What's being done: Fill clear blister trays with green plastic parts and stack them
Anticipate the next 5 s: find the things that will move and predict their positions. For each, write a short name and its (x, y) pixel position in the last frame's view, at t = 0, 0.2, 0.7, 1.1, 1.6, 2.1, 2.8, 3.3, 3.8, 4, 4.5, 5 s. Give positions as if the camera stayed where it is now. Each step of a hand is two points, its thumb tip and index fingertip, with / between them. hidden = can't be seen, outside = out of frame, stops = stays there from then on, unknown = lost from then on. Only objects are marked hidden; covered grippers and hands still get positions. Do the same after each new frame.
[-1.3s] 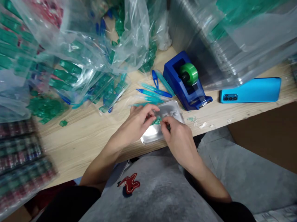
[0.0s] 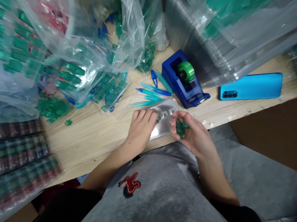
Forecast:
handful of green plastic parts: (181, 128) (178, 129) (173, 128) (198, 129) (197, 130) (185, 128) (176, 129) (179, 123) (197, 124) (188, 127) (224, 122) (191, 135)
green square plastic part: hidden hidden hidden (172, 118) (167, 114) hidden hidden hidden (166, 116) stops
green square plastic part: hidden hidden hidden hidden hidden hidden (171, 127) (169, 120) (167, 124) (170, 126) (167, 141) (168, 145)
left hand: (156, 120)/(158, 116) (157, 122)/(161, 112) (170, 127)/(173, 121) (171, 119)/(172, 117) (166, 114)/(166, 112) (180, 131)/(188, 124) (167, 129)/(172, 130) (168, 126)/(170, 118) (170, 127)/(165, 123) (170, 131)/(172, 110) (168, 139)/(169, 122) (171, 143)/(171, 122)
right hand: (182, 111)/(172, 116) (191, 103)/(166, 112) (181, 110)/(167, 112) (194, 115)/(196, 117) (195, 116)/(194, 118) (201, 106)/(181, 107) (191, 111)/(179, 110) (173, 126)/(174, 119) (186, 124)/(186, 115) (174, 128)/(171, 124) (205, 112)/(205, 116) (174, 137)/(169, 135)

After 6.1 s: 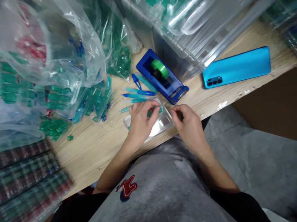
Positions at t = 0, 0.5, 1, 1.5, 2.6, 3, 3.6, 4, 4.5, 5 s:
clear blister tray: (151, 121) (151, 121) (151, 121) (151, 121) (151, 121) (151, 121) (151, 121) (151, 121) (151, 121) (143, 126)
handful of green plastic parts: (180, 115) (186, 120) (149, 129) (125, 140) hidden hidden hidden hidden hidden hidden
left hand: (158, 109)/(159, 107) (163, 114)/(162, 109) (154, 132)/(153, 124) (132, 144)/(113, 141) (32, 37)/(0, 19) (119, 128)/(124, 123) (149, 138)/(150, 139) (149, 137)/(152, 141) (151, 137)/(154, 133) (132, 160)/(143, 160)
right hand: (172, 111)/(171, 114) (184, 109)/(178, 112) (171, 112)/(145, 109) (129, 141)/(125, 137) (185, 106)/(179, 108) (193, 105)/(187, 99) (183, 113)/(177, 108) (182, 115)/(176, 111) (177, 119)/(173, 113) (169, 121)/(160, 109)

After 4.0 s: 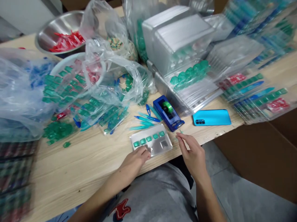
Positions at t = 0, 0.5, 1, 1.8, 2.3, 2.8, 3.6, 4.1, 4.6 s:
clear blister tray: (151, 141) (151, 141) (151, 141) (194, 81) stops
left hand: (149, 155)/(150, 161) (148, 157)/(152, 154) (144, 163)/(151, 164) (112, 106)/(117, 103) unknown
right hand: (178, 139)/(174, 135) (175, 141)/(172, 136) (173, 138)/(168, 130) (237, 69)/(245, 56) (172, 146)/(167, 143) (165, 146)/(161, 144) (146, 128)/(137, 131) (140, 145)/(140, 138) (136, 150)/(134, 137)

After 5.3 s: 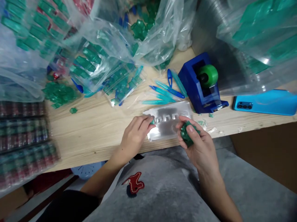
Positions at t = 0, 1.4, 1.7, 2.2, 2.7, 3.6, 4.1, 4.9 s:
handful of green plastic parts: (188, 133) (180, 139) (176, 140) (175, 146) (173, 133) (187, 129) (185, 132) (179, 141)
green square plastic part: hidden (172, 134) (167, 135) (161, 144) (161, 124) (161, 121) hidden hidden
green square plastic part: hidden hidden hidden hidden hidden hidden (175, 128) (171, 136)
left hand: (154, 126)/(154, 119) (165, 136)/(171, 132) (163, 137)/(169, 132) (158, 146)/(158, 144) (159, 125)/(160, 124) (162, 124)/(164, 118) (171, 131)/(173, 125) (170, 139)/(167, 137)
right hand: (186, 125)/(181, 118) (169, 138)/(166, 126) (166, 140)/(164, 124) (162, 148)/(158, 142) (161, 128)/(161, 126) (187, 128)/(181, 115) (177, 132)/(176, 121) (168, 140)/(167, 136)

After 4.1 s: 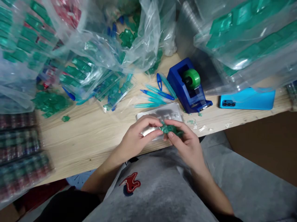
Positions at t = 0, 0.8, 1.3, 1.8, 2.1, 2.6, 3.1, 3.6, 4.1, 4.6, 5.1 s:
handful of green plastic parts: (174, 131) (170, 140) (186, 129) (184, 126) (179, 130) (185, 135) (189, 136) (184, 133) (185, 129) (189, 131) (189, 134)
green square plastic part: (165, 129) (162, 136) (159, 119) (160, 120) hidden hidden hidden hidden hidden hidden hidden
green square plastic part: hidden hidden hidden hidden hidden (171, 128) (174, 131) (171, 130) (171, 122) (175, 126) (174, 128)
left hand: (161, 131)/(162, 126) (161, 139)/(158, 137) (158, 119)/(159, 117) (162, 123)/(163, 119) (165, 125)/(169, 119) (169, 129)/(171, 127) (170, 129)/(168, 130) (168, 126)/(167, 128) (167, 120)/(168, 117) (172, 126)/(166, 120) (173, 124)/(167, 116)
right hand: (166, 132)/(164, 122) (159, 141)/(158, 136) (176, 125)/(173, 121) (178, 126)/(173, 119) (173, 131)/(170, 114) (174, 132)/(172, 130) (177, 132)/(172, 127) (173, 131)/(174, 132) (173, 126)/(168, 120) (178, 129)/(179, 130) (178, 130)/(178, 133)

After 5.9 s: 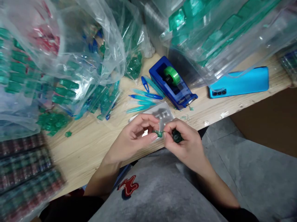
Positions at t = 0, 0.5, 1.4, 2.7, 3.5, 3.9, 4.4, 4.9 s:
handful of green plastic parts: (177, 136) (176, 137) (183, 127) (180, 129) hidden hidden hidden hidden
green square plastic part: (159, 134) (155, 139) (159, 118) hidden (159, 118) hidden hidden hidden
green square plastic part: hidden hidden hidden (172, 126) (164, 136) (166, 115) (165, 114) (162, 115)
left hand: (159, 135)/(158, 124) (153, 134)/(150, 130) (157, 116)/(160, 113) (164, 127)/(172, 123) (157, 134)/(160, 136) (162, 110)/(166, 112) (159, 115)/(161, 112) (157, 121)/(160, 111)
right hand: (166, 132)/(166, 136) (165, 135)/(166, 139) (171, 122)/(170, 120) (172, 127)/(171, 121) (167, 137)/(166, 138) (174, 119)/(171, 119) (166, 118)/(164, 111) (165, 118)/(161, 107)

